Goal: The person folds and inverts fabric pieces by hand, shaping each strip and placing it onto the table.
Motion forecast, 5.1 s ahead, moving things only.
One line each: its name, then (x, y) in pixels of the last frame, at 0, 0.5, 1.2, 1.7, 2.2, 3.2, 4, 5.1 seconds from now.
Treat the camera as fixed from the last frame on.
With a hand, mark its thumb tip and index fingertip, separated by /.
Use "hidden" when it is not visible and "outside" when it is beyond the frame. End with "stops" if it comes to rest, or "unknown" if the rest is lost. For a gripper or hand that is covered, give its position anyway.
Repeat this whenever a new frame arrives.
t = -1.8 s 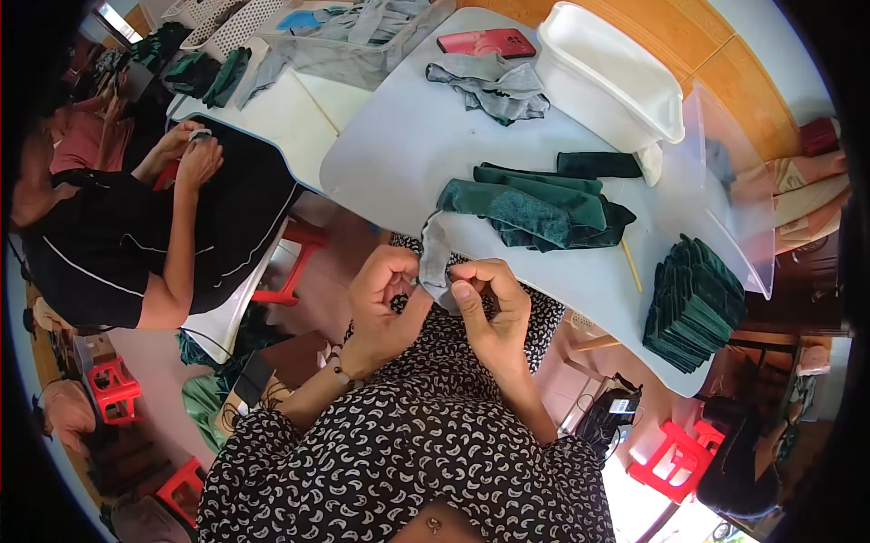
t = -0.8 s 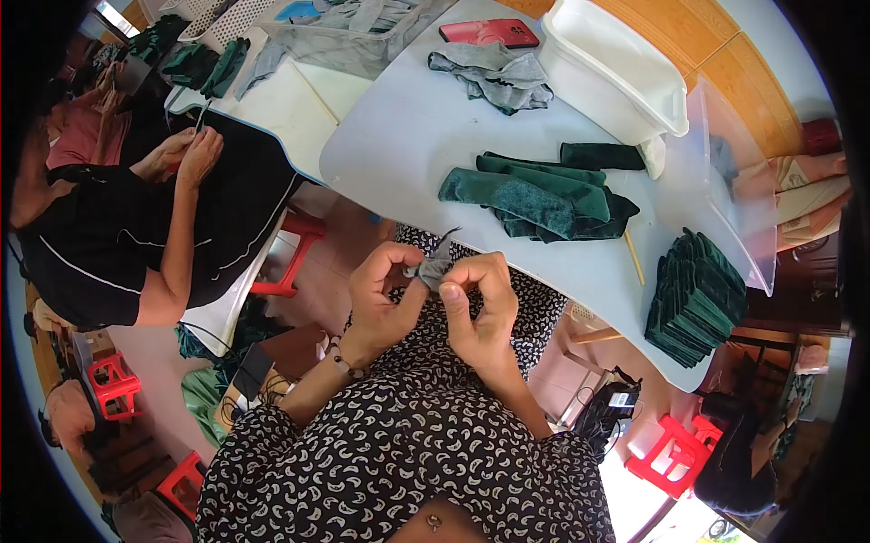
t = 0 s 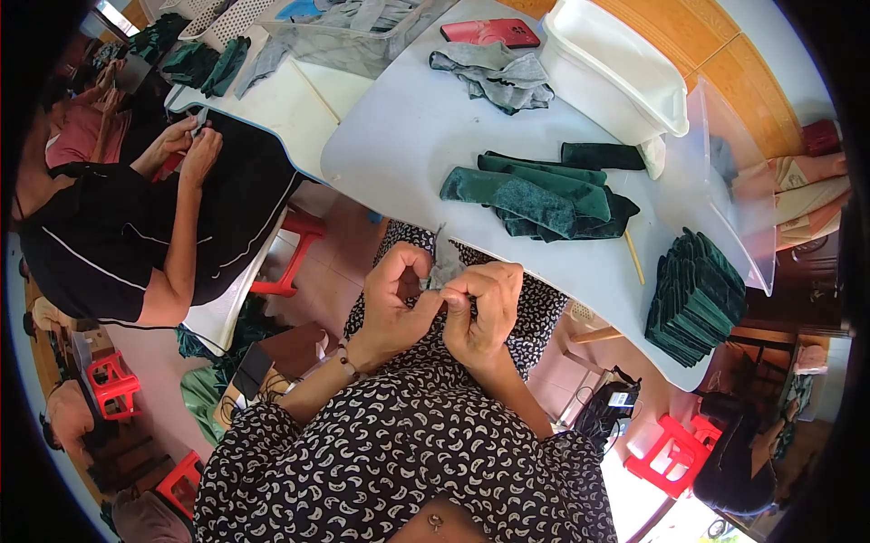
green velvet fabric strip with gray reverse side: (443, 266) (433, 258) (443, 269) (437, 267) (442, 273) (438, 275) (438, 273) (425, 283)
left hand: (437, 285)/(425, 270) (425, 276)/(422, 251) (430, 285)/(431, 258) (427, 283)/(424, 260) (429, 292)/(436, 262) (430, 289)/(430, 262) (429, 291)/(422, 267) (432, 294)/(418, 276)
right hand: (447, 281)/(453, 285) (447, 282)/(456, 280) (448, 283)/(452, 284) (444, 277)/(452, 277) (461, 263)/(466, 251) (475, 252)/(480, 252) (437, 292)/(448, 291) (439, 287)/(449, 278)

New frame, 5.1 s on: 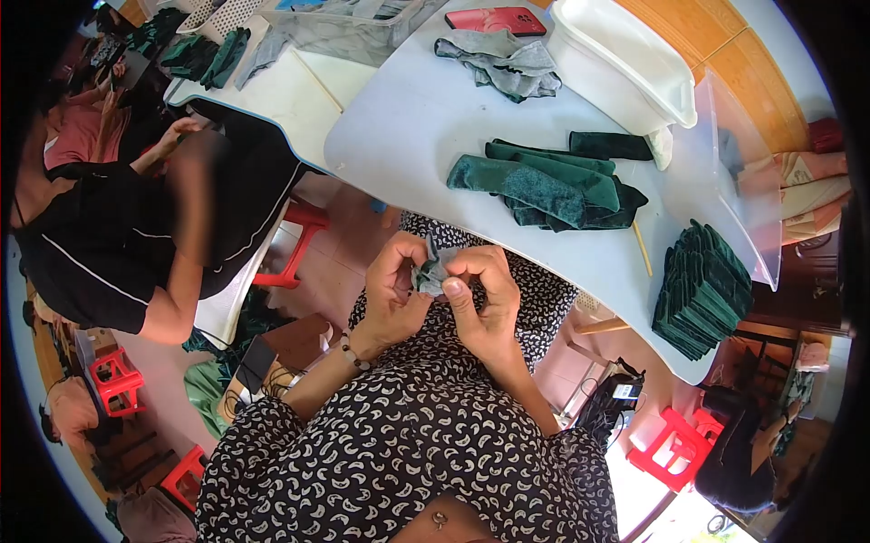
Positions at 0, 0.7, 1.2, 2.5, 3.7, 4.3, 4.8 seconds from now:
green velvet fabric strip with gray reverse side: (432, 273) (438, 276) (441, 282) (445, 253) (450, 275) (447, 264) (453, 269)
left hand: (439, 284)/(425, 266) (440, 286)/(440, 262) (443, 284)/(448, 268) (439, 263)/(438, 239) (447, 279)/(454, 279) (430, 267)/(449, 268) (464, 302)/(467, 262)
right hand: (447, 277)/(457, 268) (451, 281)/(461, 272) (463, 270)/(468, 269) (443, 272)/(464, 259) (462, 257)/(465, 265) (455, 269)/(467, 267) (480, 253)/(478, 257)

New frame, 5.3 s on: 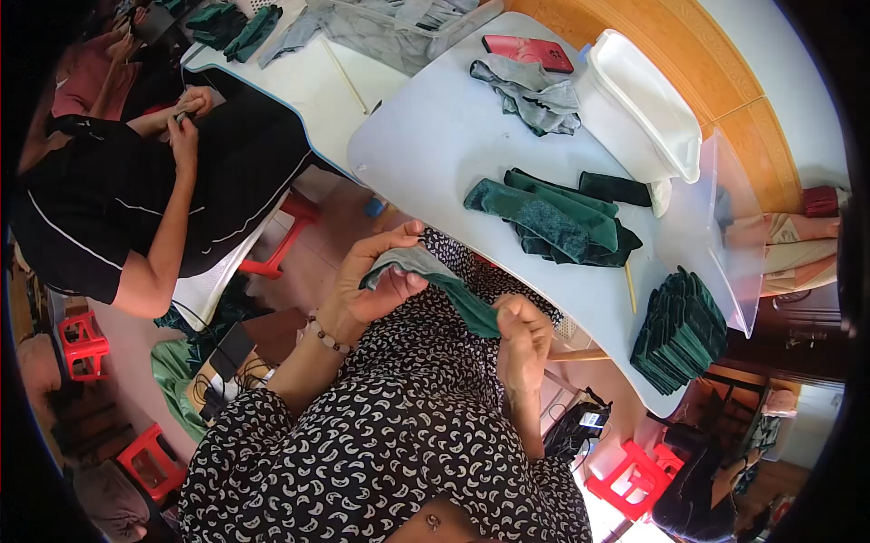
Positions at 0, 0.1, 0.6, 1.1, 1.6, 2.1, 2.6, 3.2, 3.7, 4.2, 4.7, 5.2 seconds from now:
green velvet fabric strip with gray reverse side: (438, 277) (443, 268) (440, 272) (447, 285) (452, 277) (439, 279) (447, 269) (458, 275) (453, 273) (455, 279) (458, 282) (455, 292)
left hand: (406, 235)/(414, 228) (398, 215)/(415, 217) (448, 281)/(443, 236) (453, 306)/(463, 272) (448, 287)/(446, 268) (445, 287)/(436, 281) (440, 281)/(437, 265) (439, 286)/(440, 277) (444, 286)/(446, 266) (444, 294)/(444, 277) (454, 292)/(446, 280) (457, 296)/(449, 278)
right hand: (508, 309)/(502, 322) (490, 313)/(482, 325) (477, 310)/(473, 304) (465, 299)/(470, 292) (461, 298)/(466, 299) (453, 288)/(463, 287) (451, 291)/(460, 290) (457, 297)/(468, 298) (457, 290)/(464, 295) (463, 285)/(472, 290) (467, 289)/(479, 286) (467, 295)/(478, 294)

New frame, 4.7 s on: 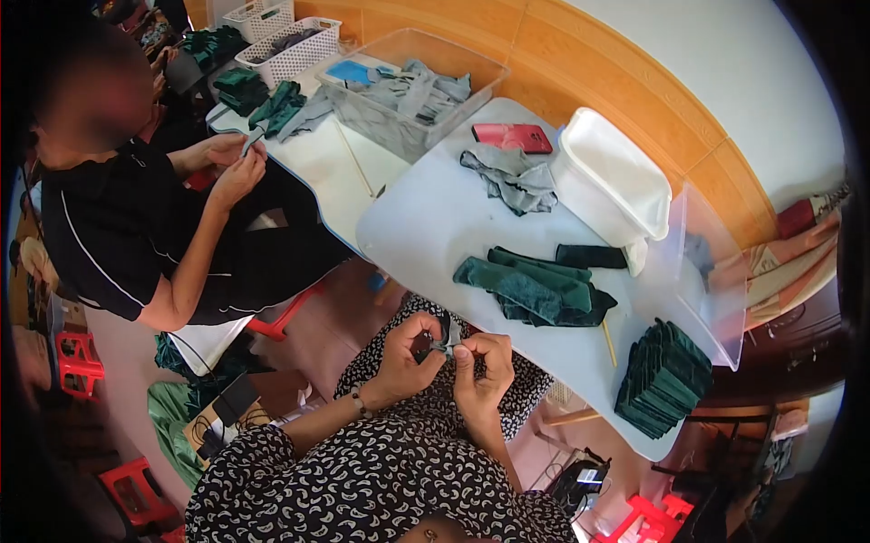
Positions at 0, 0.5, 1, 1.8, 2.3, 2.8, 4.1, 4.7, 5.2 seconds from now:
green velvet fabric strip with gray reverse side: (447, 341) (445, 348) (443, 347) (441, 352) (437, 350) (438, 347) (436, 354) (434, 353) (436, 338)
left hand: (445, 350)/(438, 339) (446, 352)/(440, 337) (446, 348)/(443, 336) (439, 353)/(445, 341) (437, 350)/(440, 340) (437, 351)/(437, 337) (431, 356)/(437, 340) (427, 357)/(437, 342) (436, 343)/(433, 333)

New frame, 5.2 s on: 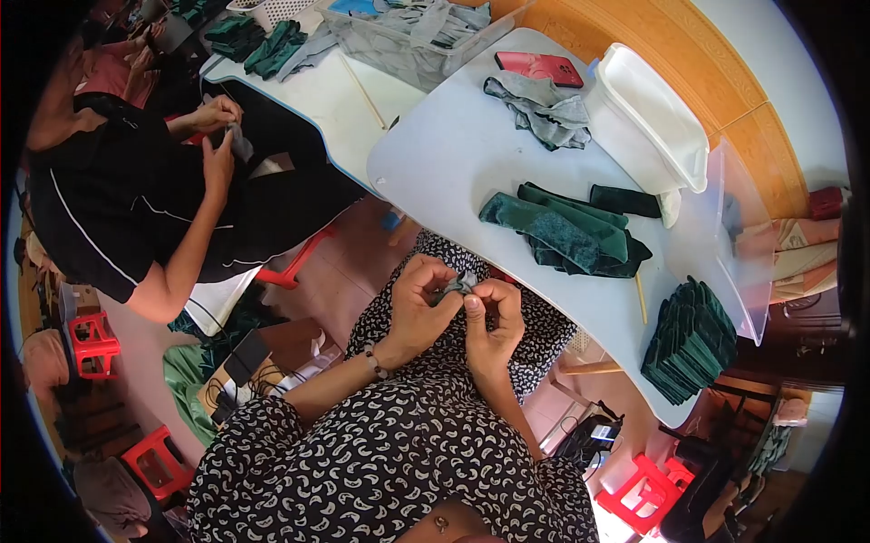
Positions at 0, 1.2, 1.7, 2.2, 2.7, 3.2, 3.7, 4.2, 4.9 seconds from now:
green velvet fabric strip with gray reverse side: (459, 286) (468, 301) (480, 288) (475, 289) (466, 286) (441, 296) (446, 291) (444, 291) (439, 300)
left hand: (459, 292)/(456, 281) (464, 304)/(472, 306) (464, 299)/(461, 260) (417, 286)/(424, 254) (409, 271)/(424, 261) (440, 301)/(446, 268) (424, 280)/(436, 274) (427, 285)/(433, 279) (435, 293)/(431, 280)
right hand: (469, 294)/(476, 298) (490, 286)/(491, 290) (513, 273)/(510, 280) (570, 275)/(546, 279) (546, 271)/(552, 268) (459, 293)/(464, 297) (465, 292)/(473, 292) (451, 297)/(460, 296) (491, 285)/(472, 284)

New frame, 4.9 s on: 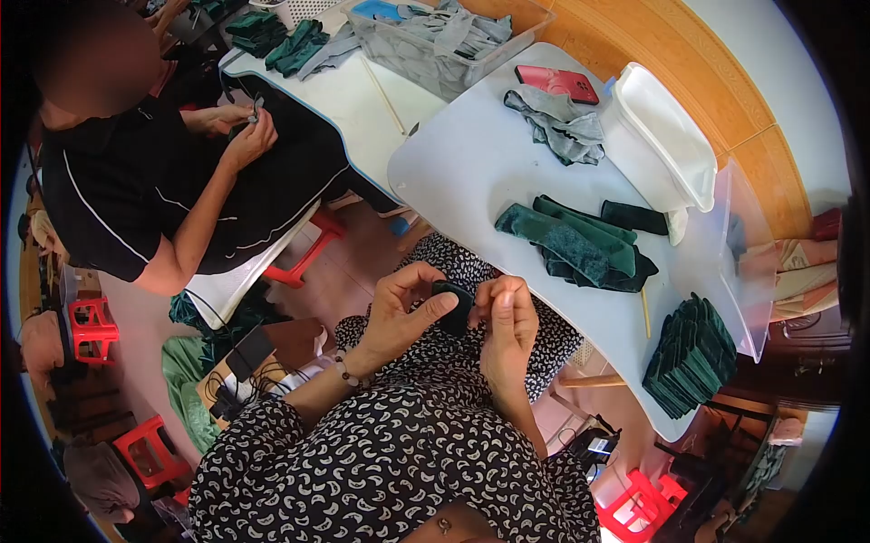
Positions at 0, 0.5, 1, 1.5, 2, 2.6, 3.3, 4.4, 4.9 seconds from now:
green velvet fabric strip with gray reverse side: (454, 305) (429, 274) (463, 265) (483, 294) (491, 317) (492, 292) (496, 303) (490, 306) (495, 300)
left hand: (451, 299)/(447, 286) (409, 240)/(413, 234) (409, 220)/(416, 213) (431, 254)/(425, 242) (496, 316)/(489, 306) (495, 324)/(490, 318) (488, 319)/(483, 317) stops
right hand: (507, 293)/(487, 292) (475, 292)/(467, 296) (493, 300)/(489, 301) (505, 318)/(514, 315) (507, 327)/(509, 316) (513, 321)/(511, 319) (514, 315)/(507, 320) (509, 311)/(490, 315) (513, 313)/(499, 315)

